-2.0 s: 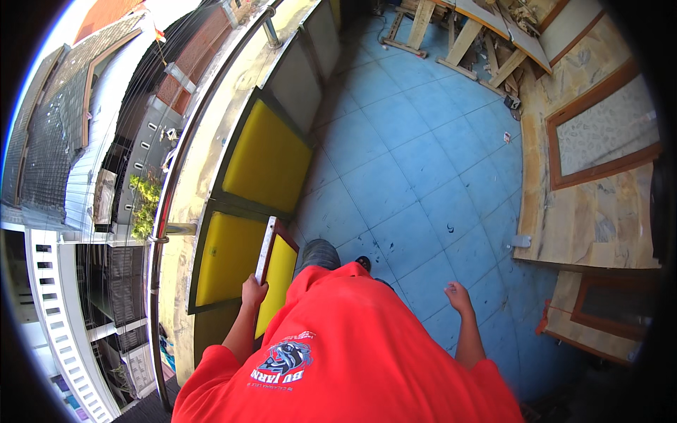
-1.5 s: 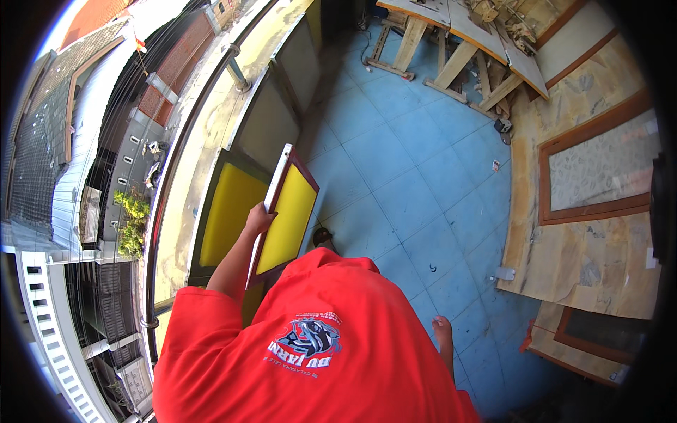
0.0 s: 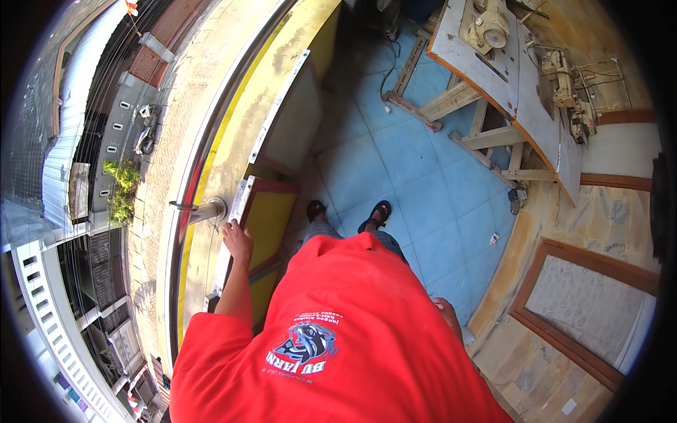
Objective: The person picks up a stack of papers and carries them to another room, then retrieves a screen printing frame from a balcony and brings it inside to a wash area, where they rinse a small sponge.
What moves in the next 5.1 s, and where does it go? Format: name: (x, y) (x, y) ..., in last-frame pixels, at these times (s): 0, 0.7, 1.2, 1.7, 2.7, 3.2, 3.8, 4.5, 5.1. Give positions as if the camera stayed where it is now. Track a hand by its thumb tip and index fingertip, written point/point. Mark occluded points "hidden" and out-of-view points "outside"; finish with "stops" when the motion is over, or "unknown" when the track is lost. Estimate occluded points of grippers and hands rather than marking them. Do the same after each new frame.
small red-framed yellow mesh screen: (264, 226) (249, 235) stops
brown-framed white mesh screen: (290, 122) (310, 123) (317, 107) (326, 125) (522, 117) (488, 99) (457, 86) (443, 101) (387, 116)
left hand: (247, 230)/(234, 220) (294, 159)/(280, 149) (284, 145)/(278, 155) (237, 295)/(244, 276) (366, 187)/(378, 176) (336, 217)/(348, 201) (316, 240)/(327, 221) (324, 258)/(330, 238) (319, 285)/(322, 261)
right hand: (432, 305)/(434, 301) (484, 260)/(486, 255) (470, 190)/(469, 186) (484, 165)/(454, 159) (631, 207)/(621, 157) (599, 162)/(569, 127) (580, 133)/(538, 112) (538, 142)/(512, 158) (498, 160)/(489, 157)

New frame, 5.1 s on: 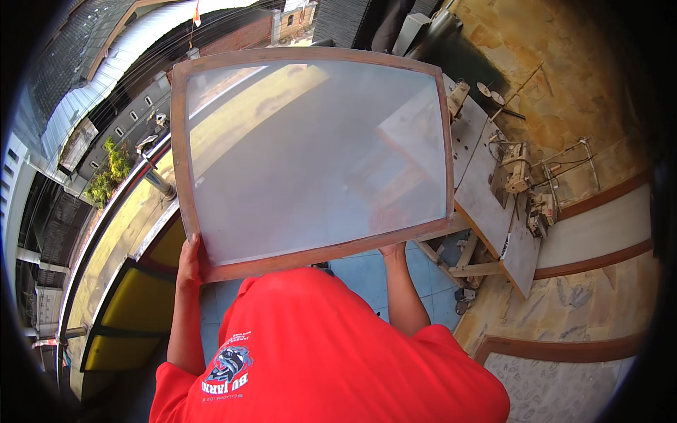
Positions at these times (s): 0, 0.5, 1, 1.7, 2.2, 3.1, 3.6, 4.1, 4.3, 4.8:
brown-framed white mesh screen: (315, 164) (265, 209) (251, 209) (262, 204) (234, 209) (247, 227) (241, 248) (199, 255) (190, 251) (182, 242)
left hand: (195, 233)/(210, 228) (176, 268)/(189, 267) (176, 281)/(187, 283) (180, 264)/(190, 265) (191, 257)/(188, 265) (221, 266)/(211, 267) (219, 289)/(209, 289) (168, 308)/(145, 308) (224, 385)/(221, 393) (312, 369)/(318, 369)
right hand: (405, 212)/(392, 205) (361, 244)/(342, 238) (357, 242)/(334, 240) (357, 248)/(337, 251) (368, 246)/(361, 254) (355, 245)/(357, 240) (268, 247)/(249, 226) (208, 239)/(204, 232) (198, 235)/(193, 228) (188, 222)/(178, 215)

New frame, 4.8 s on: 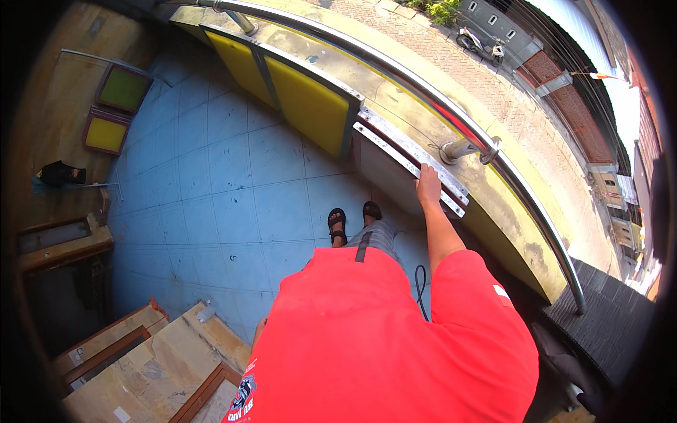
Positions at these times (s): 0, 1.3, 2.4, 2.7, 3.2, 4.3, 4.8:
small red-framed yellow mesh screen: (407, 153) (398, 176) (386, 215) (400, 216) (397, 217) (371, 220) (373, 217)
brown-framed white mesh screen: (394, 174) (385, 186) (388, 232) (393, 235) (409, 264) (465, 275) (406, 214)
left hand: (271, 319)/(271, 318) (223, 260)/(220, 256) (350, 203)/(350, 186) (355, 192)/(359, 173) (347, 185)/(356, 180) (338, 219)/(351, 217) (347, 210)/(352, 205)
right hand: (418, 181)/(424, 168) (408, 200)/(415, 181) (399, 246)/(400, 234) (396, 251)/(399, 237) (432, 303)/(433, 293) (476, 294)/(481, 286) (423, 229)/(425, 224)

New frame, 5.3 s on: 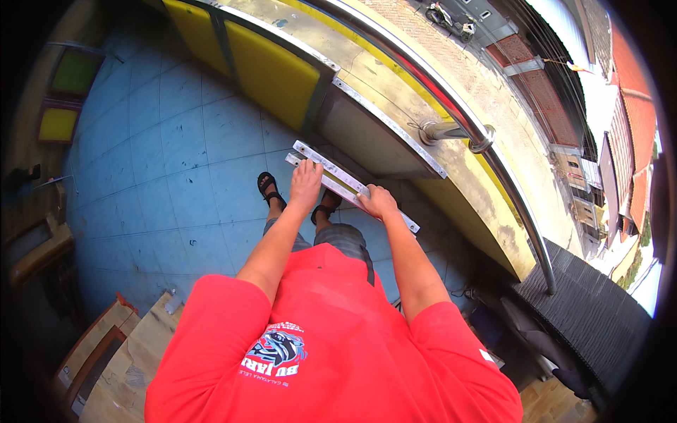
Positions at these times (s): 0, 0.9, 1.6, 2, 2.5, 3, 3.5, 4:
small red-framed yellow mesh screen: (338, 190) (353, 146) (355, 156) (327, 182) (267, 160) (230, 101) (239, 89) (233, 78)
brown-framed white mesh screen: (349, 181) (368, 131) (367, 131) (330, 164) (272, 124) (236, 66) (253, 55) (251, 49)
gray-beige mesh screen: (372, 137) (372, 137) (376, 124) (332, 159) (264, 116) (233, 58) (250, 45) (248, 40)
left hand: (313, 179)/(316, 168) (244, 297)/(237, 296) (239, 294)/(235, 292) (224, 275)/(222, 273) (179, 264)/(181, 265) (169, 258)/(170, 259) (160, 241)/(162, 242) (144, 223)/(146, 223)
right hand: (360, 198)/(370, 189) (383, 152)/(389, 135) (386, 161)/(397, 137) (350, 197)/(358, 172) (293, 152)/(301, 124) (255, 93)/(263, 68) (271, 78)/(279, 51) (264, 67)/(275, 43)

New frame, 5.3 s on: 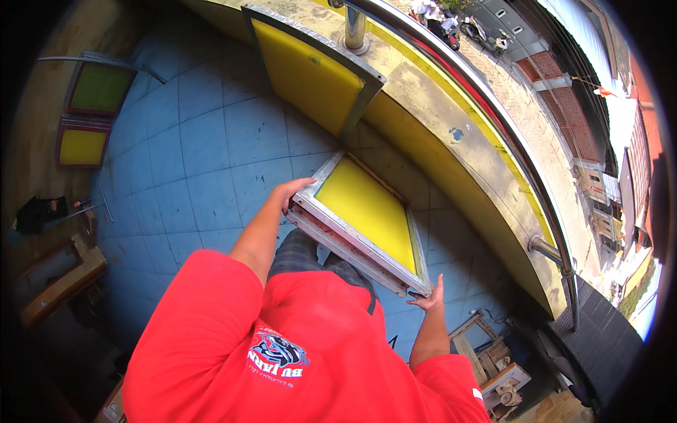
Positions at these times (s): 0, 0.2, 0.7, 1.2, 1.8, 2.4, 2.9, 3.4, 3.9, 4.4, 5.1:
small red-framed yellow mesh screen: (344, 252) (347, 248) (331, 245) (266, 203) (248, 150) (272, 94) (277, 84) (237, 129) (219, 155) (213, 163) (206, 216)
brown-framed white mesh screen: (349, 245) (353, 242) (336, 239) (270, 195) (254, 142) (276, 88) (287, 74) (243, 123) (224, 151) (217, 157) (200, 212)
gray-beige mesh screen: (353, 239) (357, 235) (339, 232) (273, 188) (259, 136) (280, 84) (294, 69) (248, 119) (228, 148) (220, 151) (195, 209)
large gray-framed yellow mesh screen: (365, 214) (368, 213) (354, 202) (296, 159) (281, 126) (303, 93) (317, 78) (263, 129) (237, 153) (239, 156) (223, 179)
large gray-framed yellow mesh screen: (309, 77) (309, 77) (309, 77) (309, 77) (309, 77) (309, 77) (320, 59) (277, 107) (263, 125) (248, 119) (189, 186)
left hand: (318, 179)/(315, 201) (317, 181)/(316, 201) (287, 177)/(290, 196) (216, 138)/(224, 155) (214, 84)/(217, 101) (243, 36)/(241, 52) (250, 21)/(262, 34) (215, 53)/(227, 71) (210, 84)/(214, 99) (183, 104)/(196, 117) (163, 250)/(180, 239)
right hand: (443, 274)/(419, 277) (440, 274)/(419, 273) (431, 267)/(412, 264) (377, 219)/(359, 218) (348, 177)/(331, 178) (387, 121)/(361, 129) (404, 105)/(392, 110) (355, 162)/(335, 152) (321, 175)/(299, 174) (324, 146)/(301, 152) (191, 102)/(197, 130)

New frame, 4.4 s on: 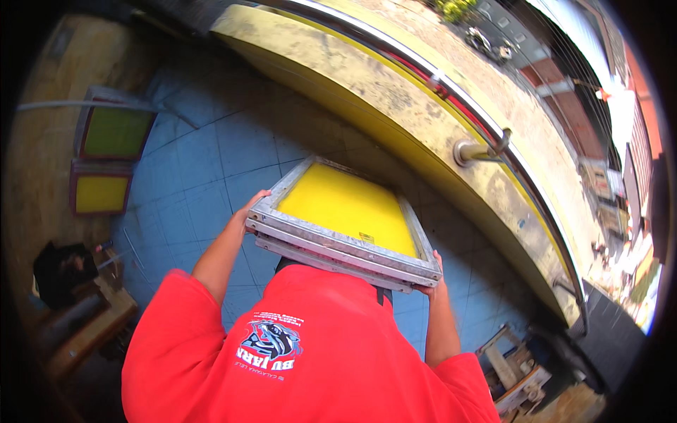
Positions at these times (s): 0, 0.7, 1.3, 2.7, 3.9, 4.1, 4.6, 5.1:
small red-framed yellow mesh screen: (330, 266) (329, 302) (283, 360) (204, 406) (215, 415) (216, 413) (232, 415) (233, 412)
brown-framed white mesh screen: (333, 260) (322, 301) (277, 361) (206, 408) (217, 416) (218, 415) (235, 416) (239, 414)
gray-beige mesh screen: (335, 254) (314, 303) (272, 364) (208, 411) (219, 419) (220, 417) (237, 418) (241, 415)
large gray-framed yellow mesh screen: (341, 246) (306, 304) (264, 367) (211, 413) (222, 421) (224, 420) (242, 421) (245, 417)
large gray-framed yellow mesh screen: (347, 209) (288, 285) (253, 360) (219, 414) (228, 422) (229, 421) (245, 422) (249, 418)
left hand: (270, 192)/(285, 205) (262, 338)/(278, 324) (279, 393)/(282, 384) (247, 422)/(237, 415) outside/(240, 422) outside/(243, 419) (264, 420)/(254, 418) (216, 405)/(213, 395)
right hand: (438, 251)/(412, 251) (321, 221)/(321, 244) (204, 330)/(227, 332) (194, 418)/(197, 412) outside/(211, 420) outside/(212, 419) outside/(227, 419) outside/(221, 414)

